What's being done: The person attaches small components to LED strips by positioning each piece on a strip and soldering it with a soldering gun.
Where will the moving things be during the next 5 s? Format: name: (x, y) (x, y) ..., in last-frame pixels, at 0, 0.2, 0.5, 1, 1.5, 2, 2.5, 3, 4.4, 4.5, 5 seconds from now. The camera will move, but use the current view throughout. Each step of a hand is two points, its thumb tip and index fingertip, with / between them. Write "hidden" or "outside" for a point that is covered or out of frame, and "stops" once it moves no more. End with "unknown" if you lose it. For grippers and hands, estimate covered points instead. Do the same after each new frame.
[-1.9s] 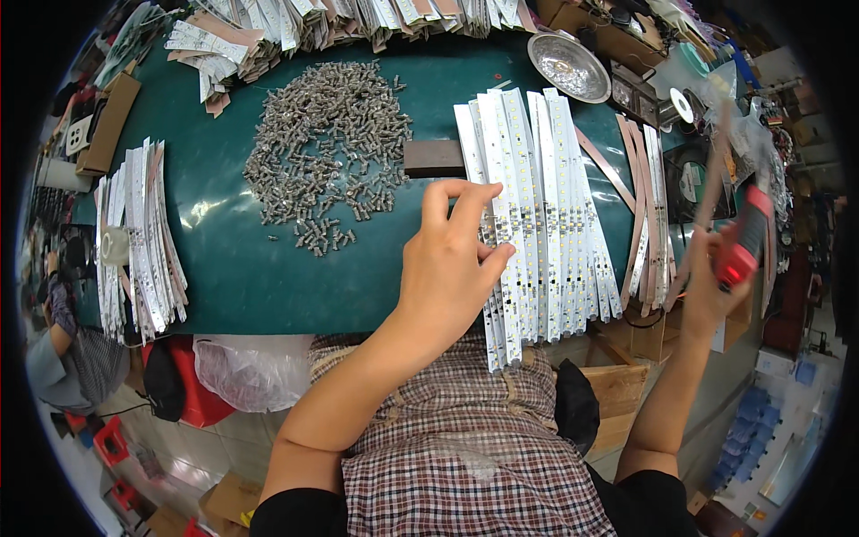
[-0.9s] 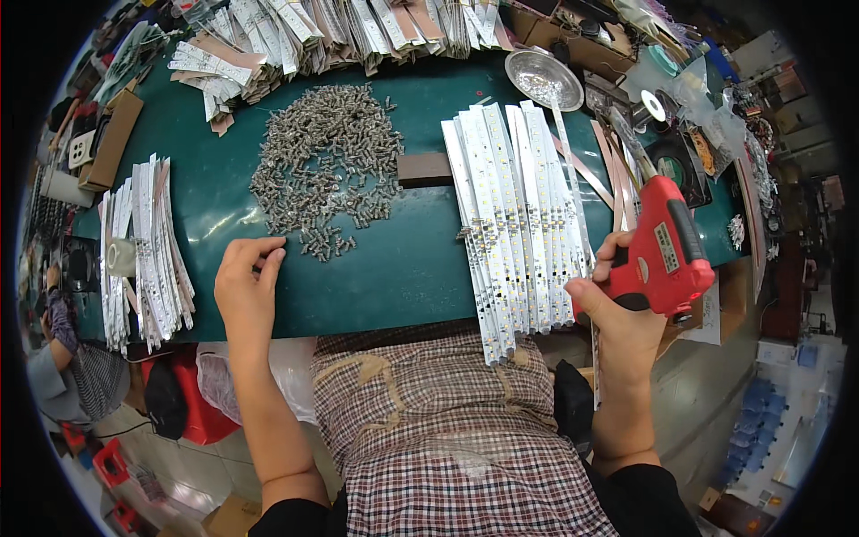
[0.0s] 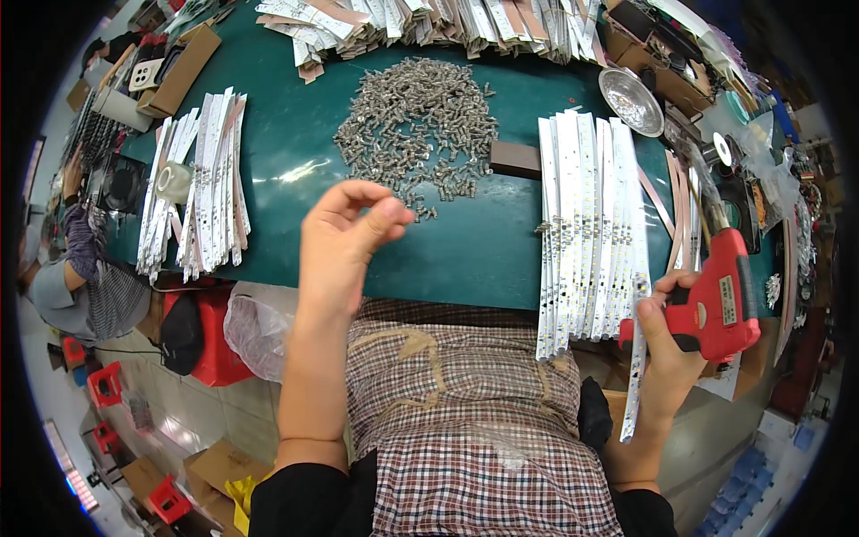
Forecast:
red soldering gun: (722, 275) (701, 275) (677, 280) (677, 286) (671, 291) (665, 289) (664, 290) (662, 288) (620, 340) (616, 337) (610, 334)
white LED strip: (640, 279) (617, 279) (575, 282) (573, 280) (576, 277) (579, 274) (576, 274) (571, 270) (514, 238) stops
small gray component: (409, 215) (465, 234) (560, 270) (567, 280) (569, 278) (572, 276) (571, 277) (564, 270) hidden hidden hidden
left hand: (393, 202)/(388, 191) (478, 234)/(473, 220) (543, 261)/(541, 249) (558, 271)/(552, 266) (560, 271)/(552, 263) (562, 271)/(554, 260) (562, 274)/(551, 259) (557, 270)/(552, 256) (496, 226)/(504, 210) (497, 229)/(507, 213) (498, 235)/(515, 215)
right hand: (643, 303)/(681, 277) (614, 308)/(649, 278) (585, 322)/(620, 285) (582, 325)/(622, 283) (574, 327)/(611, 286) (569, 326)/(607, 287) (571, 321)/(604, 288) (568, 319)/(602, 287) (575, 377)/(589, 348) (571, 376)/(583, 348) (570, 366)/(575, 364)

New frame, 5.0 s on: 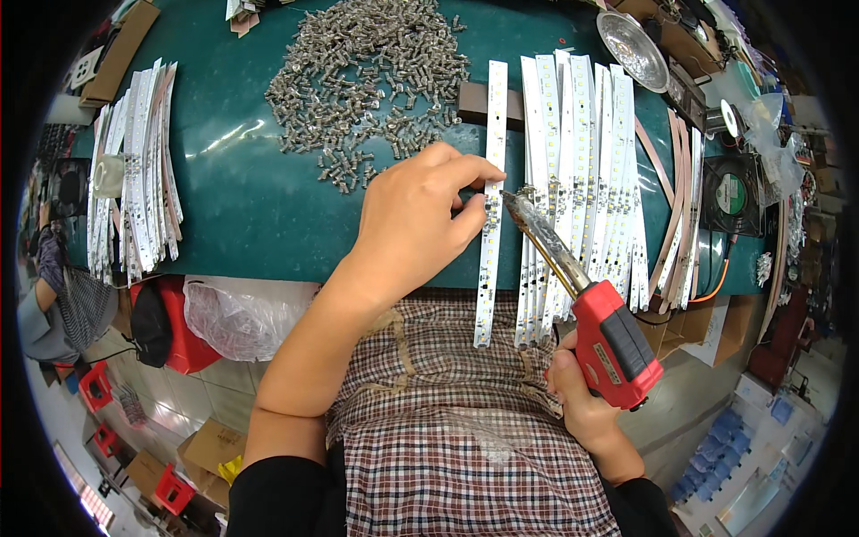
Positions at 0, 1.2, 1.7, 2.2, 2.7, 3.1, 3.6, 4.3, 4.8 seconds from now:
red soldering gun: (603, 320) (588, 313) (590, 317) (587, 314) (589, 316) (677, 335) (711, 209) (690, 208) (717, 235)
white LED strip: (494, 203) (493, 204) (492, 203) (494, 204) (492, 203) (490, 202) (497, 204) (496, 203) (577, 194)
right hand: (556, 354)/(561, 350) (547, 346)/(550, 354) (548, 350)/(552, 353) (546, 348)/(549, 355) (550, 349)/(553, 351) (618, 354)/(622, 348) (697, 234)/(725, 223) (673, 235)/(704, 219) (691, 262)/(724, 244)

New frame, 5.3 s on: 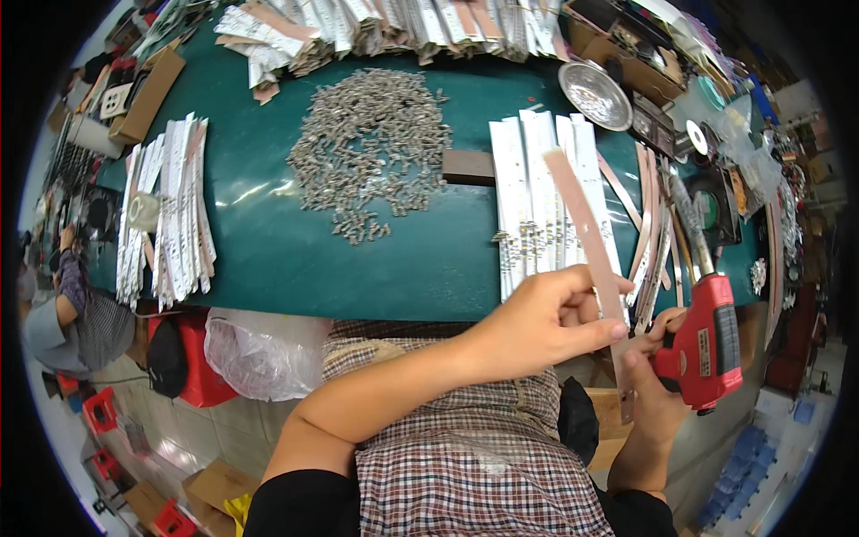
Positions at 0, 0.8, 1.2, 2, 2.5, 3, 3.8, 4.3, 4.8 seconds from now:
red soldering gun: (707, 320) (691, 346) (680, 345) (655, 302) (635, 296) (629, 301) (643, 325) (603, 329) (569, 315)
white LED strip: (604, 282) (639, 299) (624, 302) (574, 276) (552, 272) (546, 272) (482, 238) (476, 227) (475, 226)
small gray component: hidden (387, 230) (389, 230) (529, 279) (537, 288) (535, 289) hidden hidden hidden
left hand: (616, 327)/(618, 290) (376, 229)/(371, 221) (378, 234)/(372, 229) (508, 277)/(515, 261) (525, 282)/(533, 277) (527, 283)/(529, 284) (476, 225)/(473, 227) (453, 211)/(451, 200) (457, 219)/(469, 202)
right hand: (632, 353)/(671, 321) (618, 362)/(652, 342) (607, 365)/(639, 344) (565, 349)/(604, 307) (545, 343)/(583, 301) (541, 341)/(572, 309) (563, 351)/(582, 323) (551, 375)/(570, 332) (530, 354)/(533, 347)

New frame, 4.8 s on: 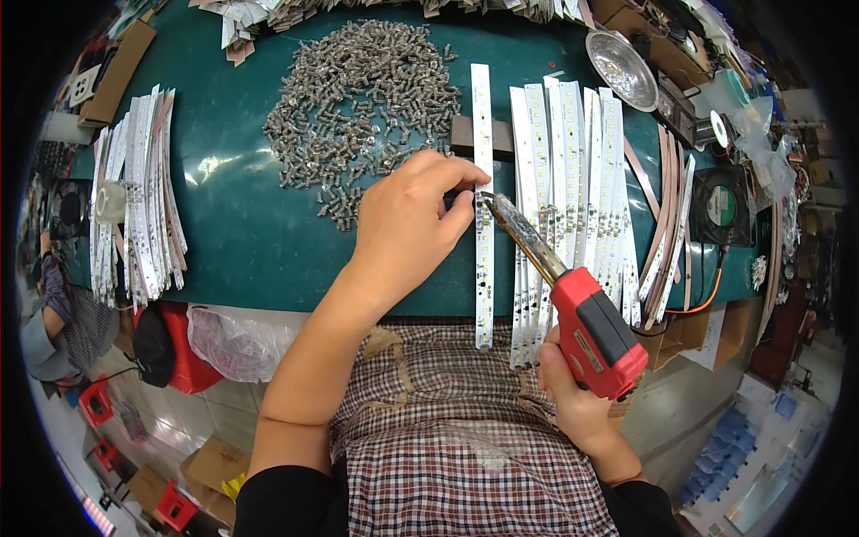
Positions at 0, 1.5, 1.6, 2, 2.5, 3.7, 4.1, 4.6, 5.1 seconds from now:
red soldering gun: (584, 311) (583, 314) (587, 314) (734, 335) (682, 219) (772, 353) (749, 350) (737, 350) (703, 318)
white LED strip: hidden hidden hidden hidden hidden (742, 310) (705, 306) (677, 306) (622, 286)
right hand: (540, 352)/(543, 343) (538, 351)/(541, 350) (540, 351)/(546, 351) (687, 345)/(694, 336) (668, 245)/(698, 233) (723, 351)/(753, 337) (688, 355)/(725, 336) (661, 364)/(704, 339) (615, 341)/(658, 315)

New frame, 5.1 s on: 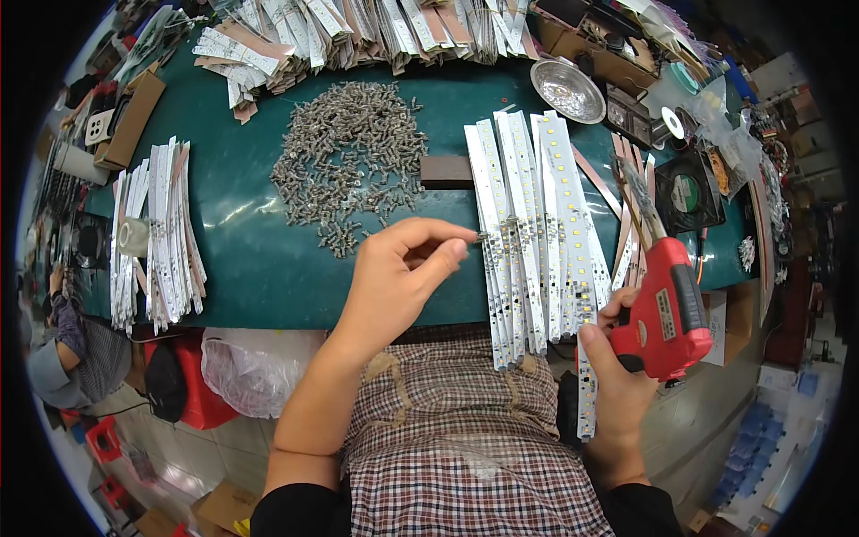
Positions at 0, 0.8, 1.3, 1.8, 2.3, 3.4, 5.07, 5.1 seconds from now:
red soldering gun: (666, 287) (632, 276) (628, 275) (624, 277) (618, 288) (633, 322) (561, 311) (562, 311)
white LED strip: (580, 275) (534, 263) (532, 259) (530, 258) (526, 257) (460, 235) stops
small gray component: (479, 238) (519, 269) (520, 271) (521, 270) (516, 268) hidden hidden hidden
left hand: (460, 247)/(462, 236) (502, 266)/(508, 253) (506, 269)/(503, 259) (508, 268)/(505, 253) (509, 267)/(505, 251) (447, 226)/(440, 210) (443, 228)/(453, 215) (443, 228)/(454, 214)
right hand: (584, 327)/(621, 295) (541, 326)/(577, 286) (536, 326)/(573, 283) (529, 329)/(569, 284) (527, 324)/(557, 286) (574, 357)/(591, 319) (526, 350)/(530, 347) (527, 352)/(530, 349)

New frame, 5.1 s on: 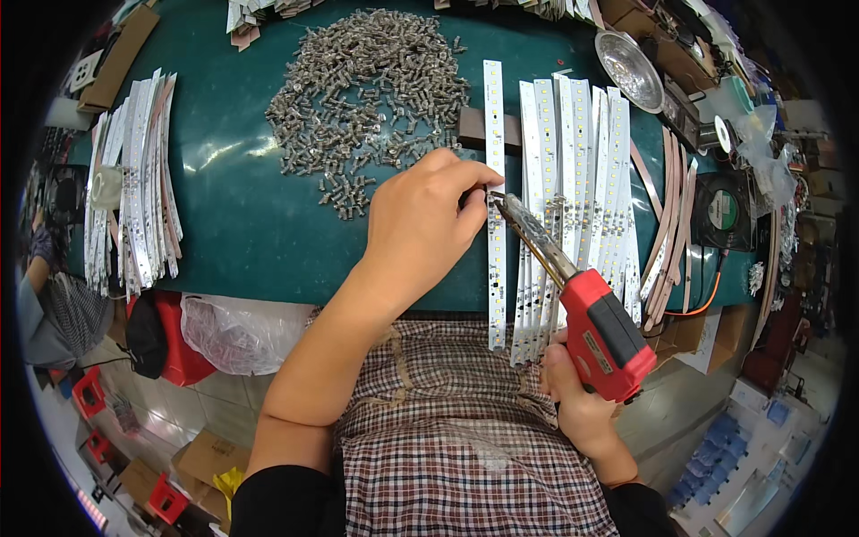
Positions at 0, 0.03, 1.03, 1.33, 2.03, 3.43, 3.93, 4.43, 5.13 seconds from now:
red soldering gun: (592, 311) (592, 312) (594, 311) (608, 317) (696, 224) (696, 215) (695, 213) (713, 222) (747, 316)
white LED strip: (495, 204) (496, 204) (497, 205) (497, 203) (494, 207) (577, 217) (570, 214) hidden hidden
white LED strip: hidden hidden hidden hidden hidden hidden hidden (683, 242) (674, 290)
small gray component: hidden hidden hidden hidden hidden (432, 183) (432, 183) (430, 187) (562, 245)
left hand: (475, 194)/(489, 181) (475, 194)/(490, 180) (477, 193)/(491, 179) (475, 193)/(490, 179) (487, 219)/(493, 174) (578, 227)/(580, 174) (556, 233)/(564, 180) (426, 190)/(412, 185) (542, 242)/(549, 229)
right hand: (548, 348)/(551, 344) (549, 350)/(552, 346) (548, 351)/(554, 347) (558, 355)/(562, 351) (680, 249)/(710, 237) (681, 241)/(707, 230) (675, 240)/(704, 223) (675, 244)/(703, 231) (667, 309)/(711, 286)

